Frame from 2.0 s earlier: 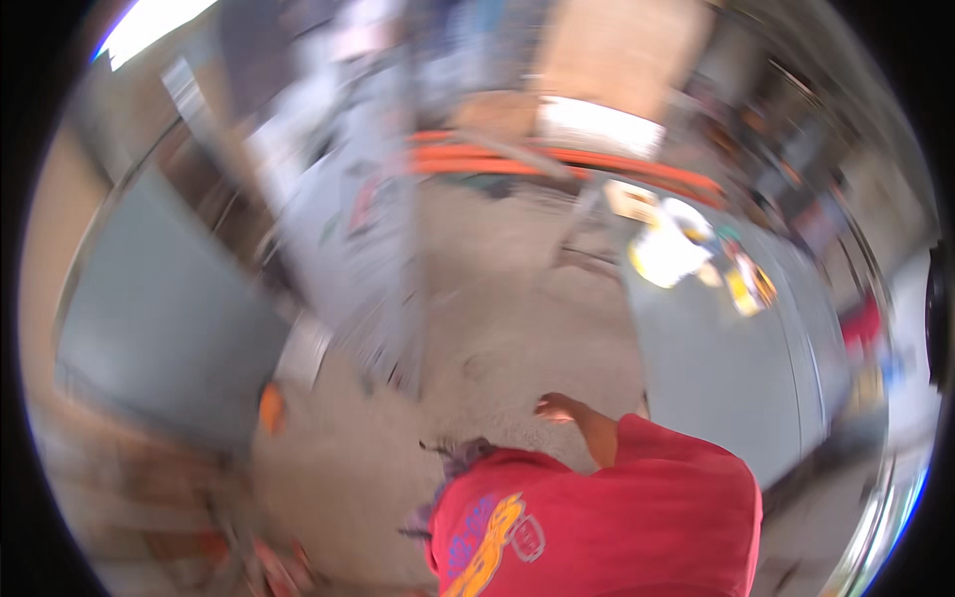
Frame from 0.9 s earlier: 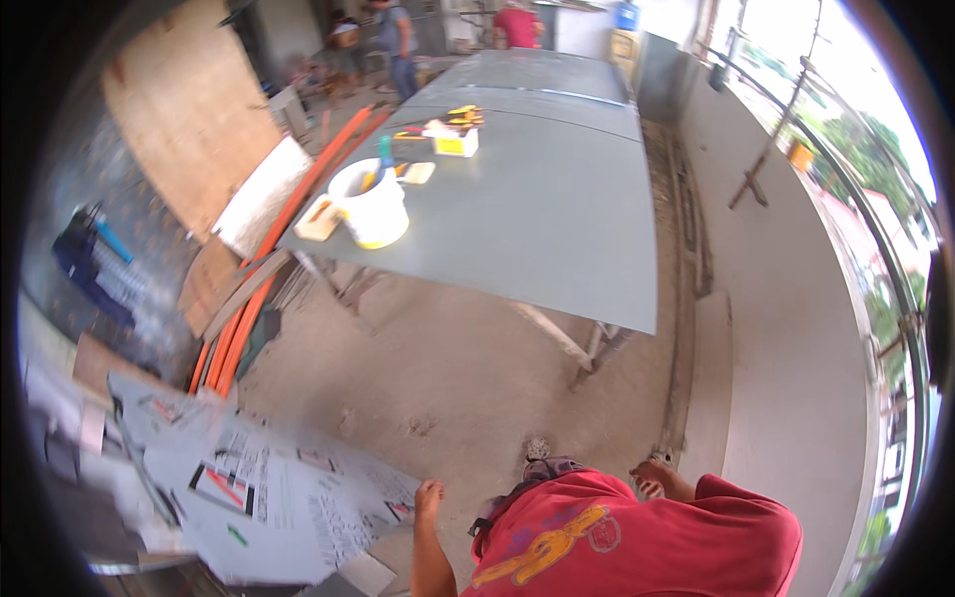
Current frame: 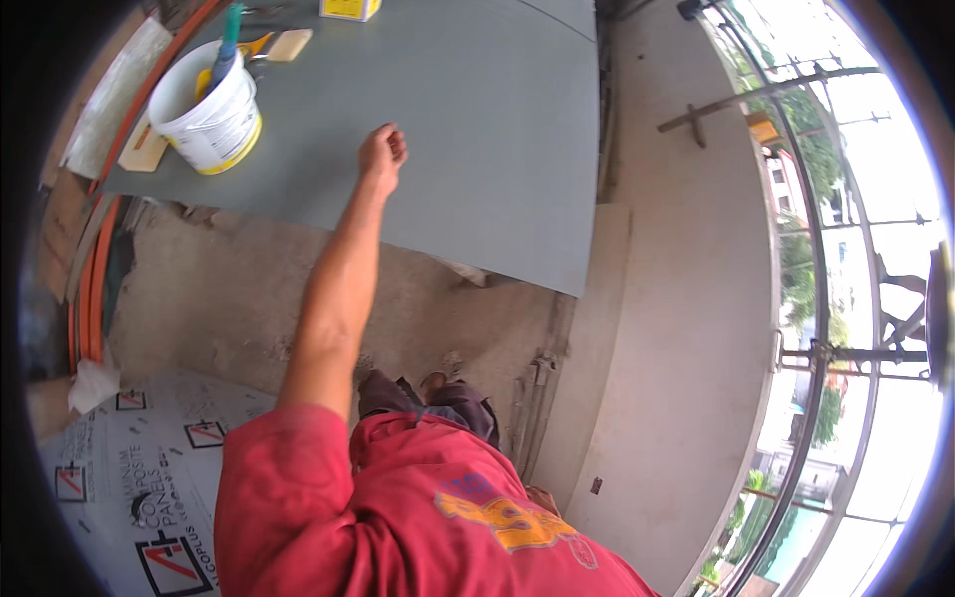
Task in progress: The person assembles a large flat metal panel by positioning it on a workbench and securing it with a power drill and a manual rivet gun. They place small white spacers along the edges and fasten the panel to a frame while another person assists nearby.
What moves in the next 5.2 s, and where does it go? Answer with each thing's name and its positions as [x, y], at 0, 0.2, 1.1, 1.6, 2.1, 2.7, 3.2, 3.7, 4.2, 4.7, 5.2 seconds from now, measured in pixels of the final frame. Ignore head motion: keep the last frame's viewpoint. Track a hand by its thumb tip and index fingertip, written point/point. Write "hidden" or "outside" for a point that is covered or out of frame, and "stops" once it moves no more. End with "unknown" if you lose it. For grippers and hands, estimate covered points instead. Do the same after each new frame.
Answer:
left hand: [380, 126]/[386, 131] [415, 140]/[416, 139] [356, 175]/[344, 168] [396, 127]/[384, 123] [576, 24]/[573, 16] [574, 18]/[564, 6] [556, 14]/[553, 19] [542, 7]/[536, 10] [537, 10]/[527, 11] [551, 20]/[544, 25] [546, 17]/[541, 24]
right hand: [525, 491]/[522, 490] [536, 475]/[531, 478] [644, 318]/[639, 321] [650, 253]/[644, 258] [643, 147]/[640, 152] [632, 99]/[629, 103] [602, 22]/[597, 25] outside outside outside outside

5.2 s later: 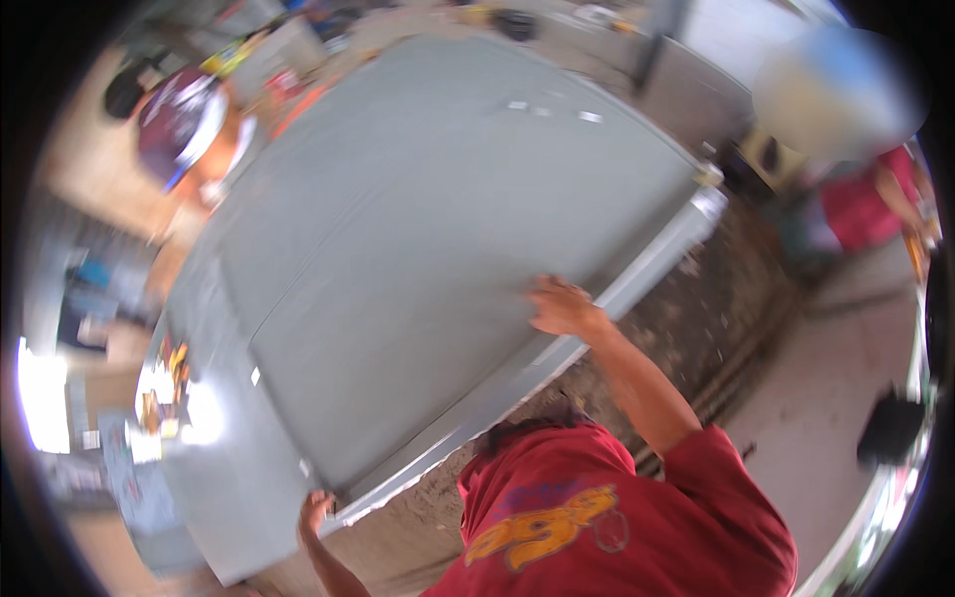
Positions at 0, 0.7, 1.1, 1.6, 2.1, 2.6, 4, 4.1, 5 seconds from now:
left hand: [330, 492]/[326, 494] [313, 466]/[312, 466] [317, 454]/[316, 450] [319, 404]/[320, 396] [321, 407]/[322, 400] [313, 433]/[314, 429] [301, 455]/[301, 448] [301, 455]/[301, 448] [296, 462]/[284, 461]
right hand: [543, 319]/[536, 296] [559, 301]/[553, 279] [562, 299]/[565, 274] [539, 320]/[533, 305] [530, 316]/[529, 297] [540, 315]/[536, 301] [549, 280]/[549, 272] [546, 282]/[547, 274] [545, 291]/[543, 289]

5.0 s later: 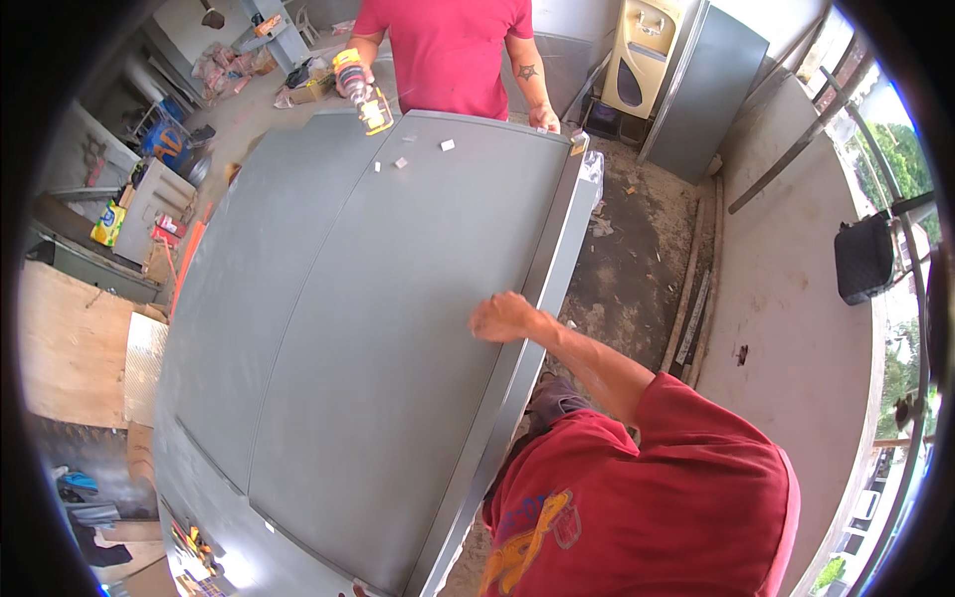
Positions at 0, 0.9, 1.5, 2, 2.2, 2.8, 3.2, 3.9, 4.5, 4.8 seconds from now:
small metal angle bracket: [542, 130] [542, 130] [542, 130] [542, 130] [519, 126] [534, 128] [534, 128] [524, 131] stops
left hand: [350, 584]/[339, 588] [382, 533]/[360, 535] [422, 342]/[414, 338] [522, 155]/[510, 145] [523, 152]/[511, 142] [539, 154]/[529, 145] [537, 154]/[528, 145] [530, 150]/[521, 143] [524, 152]/[515, 143] [523, 151]/[513, 143]
right hand: [482, 332]/[479, 330] [520, 198]/[517, 186] [533, 183]/[523, 179] [524, 139]/[515, 139] [525, 141]/[515, 141] [539, 144]/[529, 144] [536, 143]/[527, 142] [530, 141]/[520, 149] stops

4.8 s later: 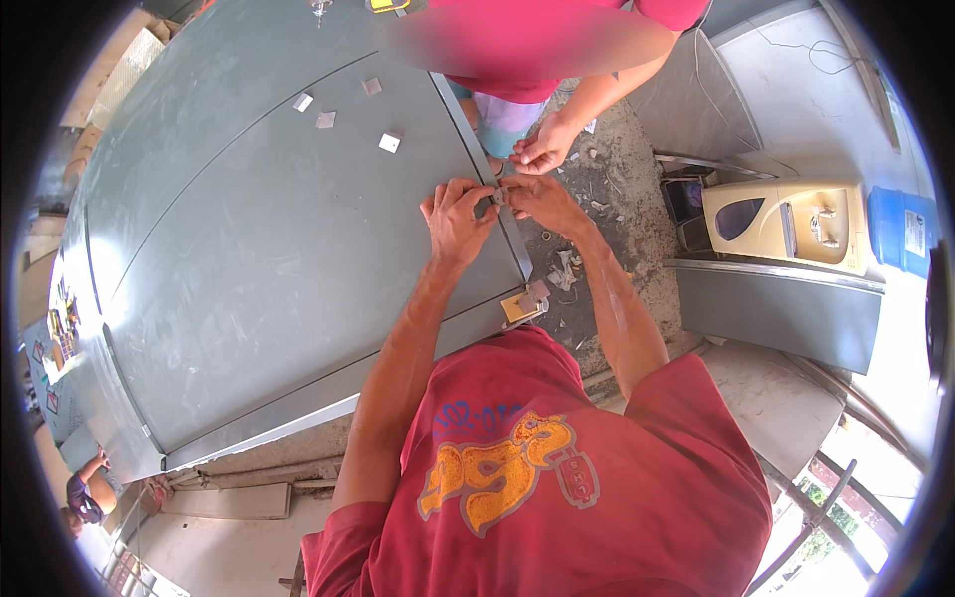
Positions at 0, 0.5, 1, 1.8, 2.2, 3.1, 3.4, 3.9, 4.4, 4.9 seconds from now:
left hand: [494, 211]/[492, 193] [493, 209]/[490, 195] [492, 207]/[489, 190] [473, 205]/[473, 185] [462, 212]/[474, 192] [447, 210]/[461, 186] [445, 208]/[463, 185] [454, 205]/[467, 183] [438, 224]/[440, 202] [295, 397]/[292, 383]
right hand: [513, 198]/[504, 188] [528, 206]/[524, 184] [539, 241]/[535, 226] [518, 217]/[515, 205] [512, 221]/[512, 214] [506, 227]/[507, 219] [504, 236]/[504, 222] [514, 233]/[511, 224] [572, 232]/[572, 221] [378, 247]/[384, 227]

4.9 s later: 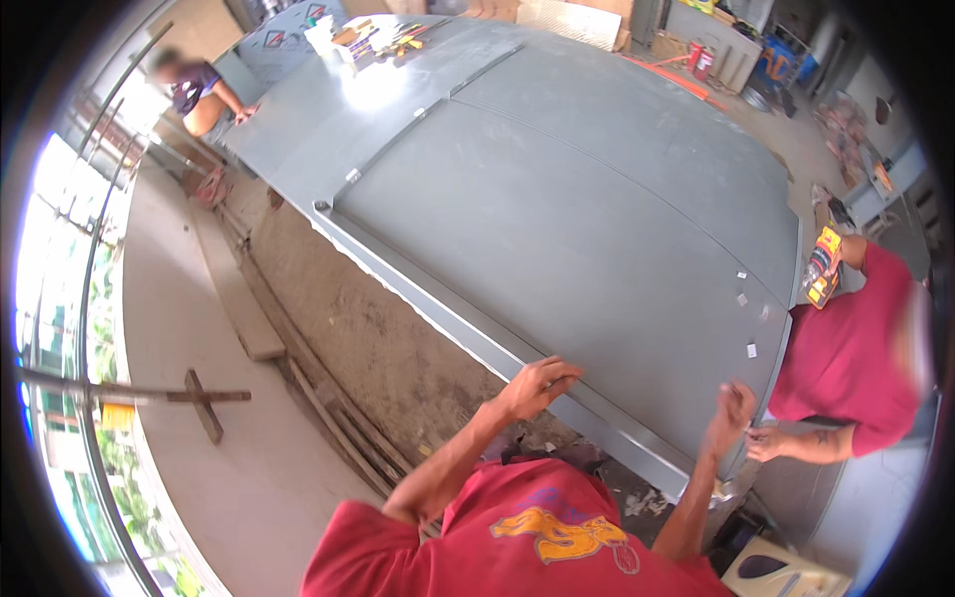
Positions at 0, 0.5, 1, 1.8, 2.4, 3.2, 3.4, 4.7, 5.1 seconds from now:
yellow-handled rivet gun: hidden hidden [358, 31] [358, 31] [358, 36] [334, 55] [310, 69] [316, 110] [313, 109]
left hand: [570, 382]/[581, 373] [369, 314]/[375, 308] [327, 197]/[331, 195] [365, 58]/[369, 52] [341, 54]/[348, 47] [329, 74]/[329, 70] [294, 77]/[296, 79] [361, 49]/[365, 45] [359, 52]/[361, 51]
right hand: [725, 391]/[733, 386] [535, 303]/[557, 288] [547, 272]/[572, 289] [354, 141]/[375, 134] [359, 144]/[375, 134] [359, 142]/[374, 134] [331, 115]/[345, 102] [299, 128]/[318, 127] [298, 130]/[317, 124]

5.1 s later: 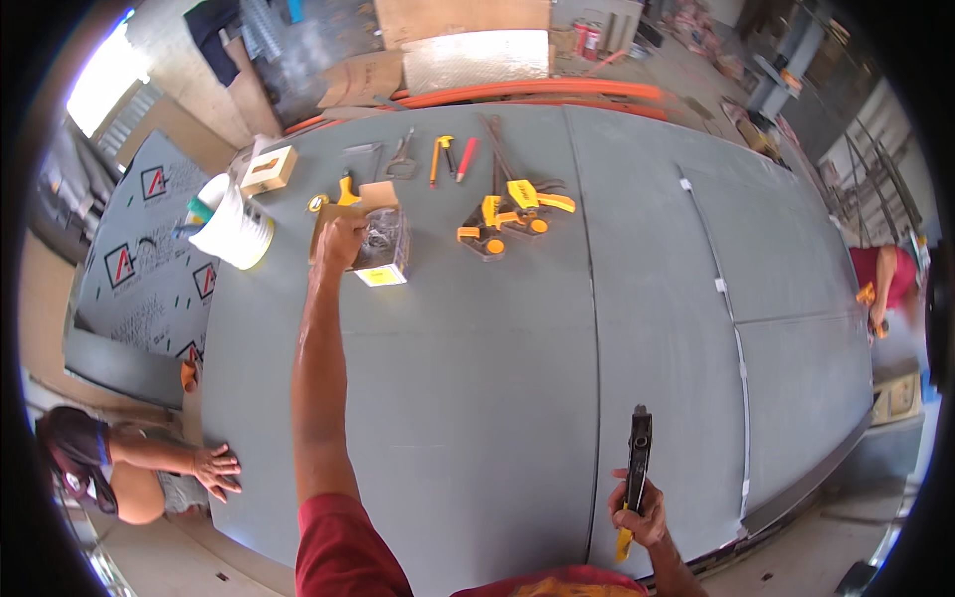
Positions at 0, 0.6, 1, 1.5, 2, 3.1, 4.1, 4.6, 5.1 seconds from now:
yellow-handled rivet gun: [636, 475] [674, 519] [718, 562] [784, 583] [796, 582] [872, 464] [896, 386] [882, 377] [881, 371]
bunch of silver rivets: hidden [313, 232] [432, 323] [628, 443] [818, 406] [838, 387] [855, 393] stops
single silver rivet: hidden hidden hidden hidden hidden hidden [896, 374] [885, 364] [873, 354]
left hand: [363, 231]/[361, 227] [309, 212]/[322, 201] [421, 305]/[434, 313] [622, 435]/[631, 442] [820, 390]/[821, 391] [836, 391]/[837, 387] [897, 375]/[895, 374] [873, 388]/[870, 391] [874, 382]/[871, 382]
right hand: [616, 516]/[615, 477] [647, 555]/[627, 509] [691, 592]/[675, 559] [764, 594]/[762, 571] [790, 582]/[793, 568] [873, 474]/[871, 458] [898, 397]/[892, 388] [884, 374]/[881, 374] [881, 363]/[878, 367]

